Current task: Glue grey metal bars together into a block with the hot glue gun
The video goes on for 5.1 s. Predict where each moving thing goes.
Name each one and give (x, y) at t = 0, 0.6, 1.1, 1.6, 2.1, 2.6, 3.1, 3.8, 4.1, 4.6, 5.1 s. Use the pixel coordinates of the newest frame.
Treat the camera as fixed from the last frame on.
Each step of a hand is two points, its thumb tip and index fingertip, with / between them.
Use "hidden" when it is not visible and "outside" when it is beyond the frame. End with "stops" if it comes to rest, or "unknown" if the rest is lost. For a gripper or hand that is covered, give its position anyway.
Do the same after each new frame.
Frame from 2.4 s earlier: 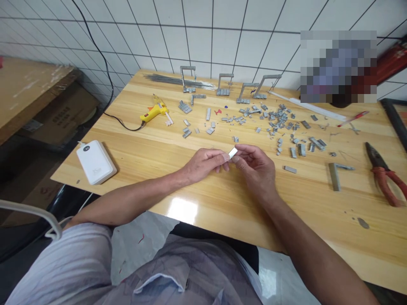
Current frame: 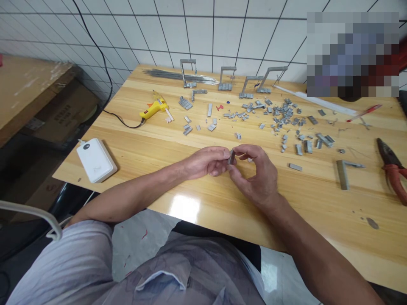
small grey metal bar block: (231, 158) (232, 157) (240, 149) (240, 151) (241, 152) (244, 150) (254, 140) (256, 141) (254, 144) stops
yellow hot glue gun: (154, 108) (154, 108) (154, 108) (157, 107) (159, 106) (157, 98) (198, 109) (208, 141) stops
left hand: (235, 155)/(230, 163) (236, 152)/(228, 164) (235, 157)/(226, 158) (166, 86)/(163, 93) (156, 109)/(153, 104) (159, 106)/(153, 100) (197, 118)/(188, 121) (218, 150)/(215, 143) (219, 151)/(218, 143) stops
right hand: (231, 164)/(234, 151) (232, 163)/(233, 155) (242, 155)/(245, 149) (241, 155)/(244, 152) (243, 155)/(246, 152) (244, 153)/(246, 150) (255, 145)/(258, 141) (257, 146)/(259, 143) (253, 148)/(257, 145) stops

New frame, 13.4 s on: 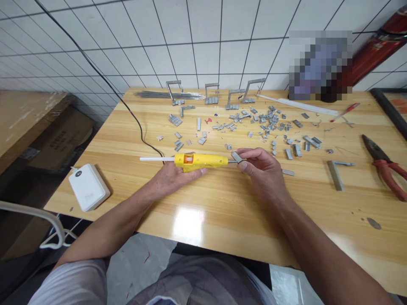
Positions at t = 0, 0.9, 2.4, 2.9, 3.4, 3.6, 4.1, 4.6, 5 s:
small grey metal bar block: (237, 157) (236, 157) (241, 155) (233, 159) (236, 163) (238, 168) (227, 174) stops
yellow hot glue gun: (201, 161) (201, 161) (173, 131) (135, 125) (125, 136) stops
left hand: (210, 172)/(211, 162) (211, 173)/(211, 163) (180, 138)/(177, 134) (142, 130)/(136, 128) (178, 132)/(176, 124) (227, 177)/(229, 157) (232, 180)/(231, 170) (230, 176)/(230, 173) (230, 176)/(230, 174)
right hand: (236, 163)/(242, 158) (237, 163)/(242, 158) (241, 160)/(245, 153) (234, 166)/(233, 153) (245, 167)/(235, 157) (247, 170)/(236, 161) (235, 173)/(227, 169) (233, 173)/(227, 170) (231, 173)/(226, 170)

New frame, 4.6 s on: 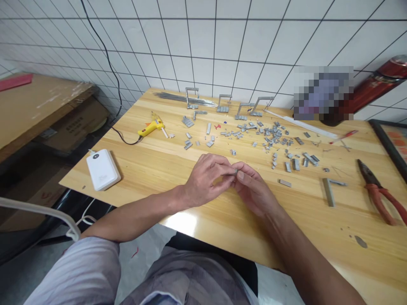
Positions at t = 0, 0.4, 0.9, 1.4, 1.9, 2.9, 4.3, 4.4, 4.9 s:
left hand: (234, 176)/(235, 172) (234, 175)/(235, 173) (232, 173)/(232, 173) (231, 173)/(232, 173) (232, 174)/(232, 174) (231, 173)/(231, 174) (231, 174)/(227, 178) stops
right hand: (237, 173)/(232, 170) (236, 172)/(231, 171) (235, 171)/(232, 168) (232, 173)/(234, 170) (234, 172)/(234, 172) (232, 172)/(232, 173) stops

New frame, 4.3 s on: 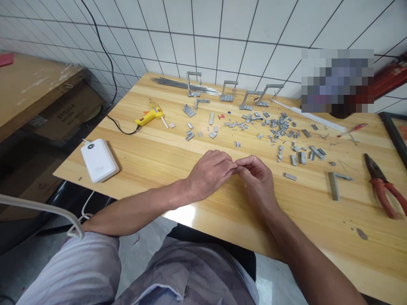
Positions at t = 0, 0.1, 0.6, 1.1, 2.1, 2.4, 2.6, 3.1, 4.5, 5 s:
left hand: (237, 167)/(233, 171) (236, 168)/(232, 171) (235, 165)/(234, 169) (235, 166)/(233, 171) (233, 166)/(233, 168) (236, 166)/(235, 164) (236, 167)/(234, 168) (238, 170)/(237, 164) (234, 167)/(233, 163) (232, 172)/(241, 158)
right hand: (235, 167)/(236, 167) (235, 167)/(236, 167) (235, 167)/(236, 165) (234, 167)/(235, 166) (234, 165)/(236, 164) (234, 166)/(237, 164) (235, 166)/(237, 163) (244, 164)/(246, 161) (238, 166)/(238, 159) (239, 163)/(241, 158)

